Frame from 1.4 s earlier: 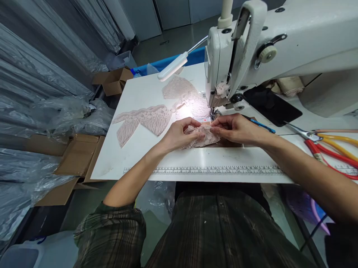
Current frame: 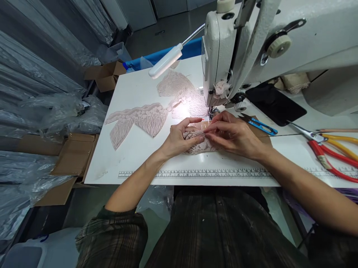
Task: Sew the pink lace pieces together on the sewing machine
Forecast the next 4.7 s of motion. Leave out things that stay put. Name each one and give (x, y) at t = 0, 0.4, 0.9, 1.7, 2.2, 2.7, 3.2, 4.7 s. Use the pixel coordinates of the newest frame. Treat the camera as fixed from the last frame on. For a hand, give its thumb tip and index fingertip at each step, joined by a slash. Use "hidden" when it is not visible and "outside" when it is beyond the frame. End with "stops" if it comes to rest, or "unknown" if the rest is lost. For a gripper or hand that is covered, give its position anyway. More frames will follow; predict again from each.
pink lace piece: (200, 141) (201, 142) (202, 143) (204, 144) (204, 141) (211, 150) (210, 151) (202, 152)
left hand: (208, 140)/(203, 121) (211, 143)/(205, 124) (203, 137)/(202, 136) (200, 137)/(199, 142) (194, 135)/(200, 134) (210, 146)/(207, 148) (194, 145)/(205, 142) (201, 142)/(201, 140)
right hand: (210, 137)/(205, 135) (207, 135)/(208, 137) (210, 140)/(211, 139) (208, 139)/(211, 143) (209, 141)/(216, 144) (222, 126)/(223, 132) (219, 141)/(220, 147) (208, 150)/(195, 134)

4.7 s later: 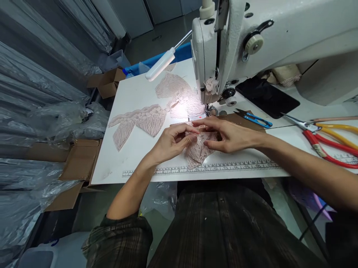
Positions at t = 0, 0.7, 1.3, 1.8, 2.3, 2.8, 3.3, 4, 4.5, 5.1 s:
pink lace piece: (199, 147) (198, 137) (195, 136) (201, 135) (201, 140) (203, 141) (199, 145) (198, 144) (198, 147) (200, 144)
left hand: (198, 138)/(198, 136) (193, 116)/(188, 122) (183, 108)/(193, 120) (195, 122)/(187, 116) (191, 130)/(195, 133) (187, 133)/(190, 134) (201, 135)/(196, 138) (199, 127)/(195, 136) (199, 130)/(197, 130) (198, 124)/(193, 133)
right hand: (205, 145)/(192, 130) (196, 128)/(206, 131) (197, 131)/(205, 135) (203, 119)/(205, 122) (197, 126)/(204, 134) (201, 129)/(203, 131) (201, 145)/(208, 146) (202, 132)/(213, 139) (198, 139)/(198, 144) (201, 132)/(212, 137)

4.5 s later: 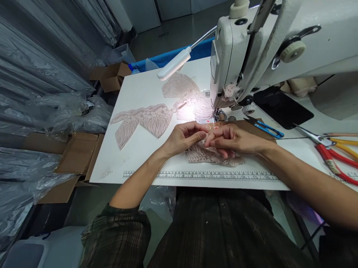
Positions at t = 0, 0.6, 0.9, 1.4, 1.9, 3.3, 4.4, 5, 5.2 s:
pink lace piece: (207, 153) (209, 150) (210, 148) (215, 154) hidden (198, 141) (197, 142) stops
left hand: (210, 136)/(206, 135) (210, 130)/(201, 137) (214, 139)/(206, 129) (210, 142)/(208, 152) (179, 114)/(181, 117) (197, 122)/(192, 118) (197, 125)/(195, 119) (202, 128)/(198, 119) (202, 128)/(199, 120)
right hand: (208, 145)/(206, 150) (212, 138)/(222, 144) (212, 129)/(218, 133) (220, 144)/(220, 152) (222, 170)/(223, 175) (198, 125)/(203, 129) (204, 125)/(202, 122) (202, 125)/(202, 127) (202, 123)/(205, 128)

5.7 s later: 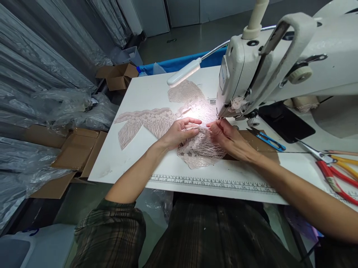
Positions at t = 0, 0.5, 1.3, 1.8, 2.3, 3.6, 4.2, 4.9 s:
pink lace piece: (200, 149) (201, 149) (203, 150) (203, 150) (201, 148) (189, 112) (186, 114) (186, 115)
left hand: (203, 133)/(201, 125) (202, 133)/(201, 129) (198, 134)/(199, 139) (200, 134)/(198, 138) (197, 129)/(196, 132) (182, 111)/(182, 105) (181, 111)/(181, 106) (186, 119)/(182, 105)
right hand: (211, 126)/(211, 131) (213, 138)/(212, 138) (207, 137)/(203, 137) (209, 133)/(211, 137) (208, 138)/(210, 134) (196, 121)/(192, 117) (191, 122)/(190, 125) (192, 123)/(191, 123)

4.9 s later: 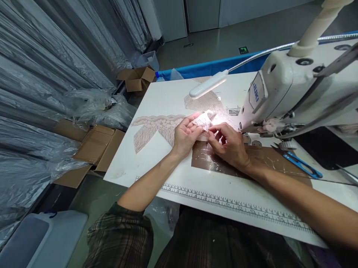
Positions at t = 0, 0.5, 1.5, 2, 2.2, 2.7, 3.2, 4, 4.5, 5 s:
left hand: (205, 130)/(200, 115) (208, 132)/(204, 117) (199, 120)/(190, 112) (198, 121)/(194, 116) (202, 122)/(198, 118) (205, 125)/(200, 123) (206, 128)/(201, 123) (204, 122)/(202, 121) (204, 129)/(204, 122) (209, 132)/(207, 125)
right hand: (211, 134)/(209, 134) (210, 134)/(211, 136) (216, 153)/(225, 163) (206, 124)/(209, 131) (206, 126)/(209, 133) (203, 131)/(208, 134) (203, 131)/(209, 135) (209, 127)/(209, 135) (210, 132)/(211, 132) (209, 132)/(210, 135)

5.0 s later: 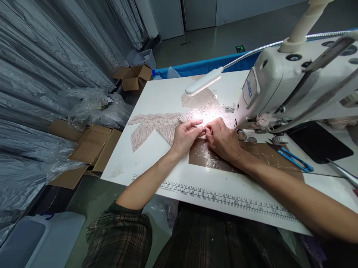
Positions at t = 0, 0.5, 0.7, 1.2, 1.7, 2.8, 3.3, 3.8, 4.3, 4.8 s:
pink lace piece: (204, 123) (206, 126) (206, 125) (219, 179) (226, 184) (222, 174) (221, 171) (219, 173) (213, 180) (207, 182)
left hand: (205, 129)/(203, 123) (204, 127)/(202, 122) (208, 129)/(206, 120) (230, 187)/(234, 162) (234, 183)/(225, 185) (231, 170)/(221, 164) (226, 168)/(215, 173) (225, 169)/(212, 174) (228, 171)/(218, 177) (222, 159)/(213, 165)
right hand: (206, 129)/(206, 132) (207, 123)/(210, 131) (206, 124)/(209, 132) (232, 178)/(231, 189) (232, 174)/(233, 181) (226, 160)/(230, 166) (230, 162)/(232, 165) (224, 165)/(224, 162) (229, 175)/(225, 179) (266, 161)/(267, 163)

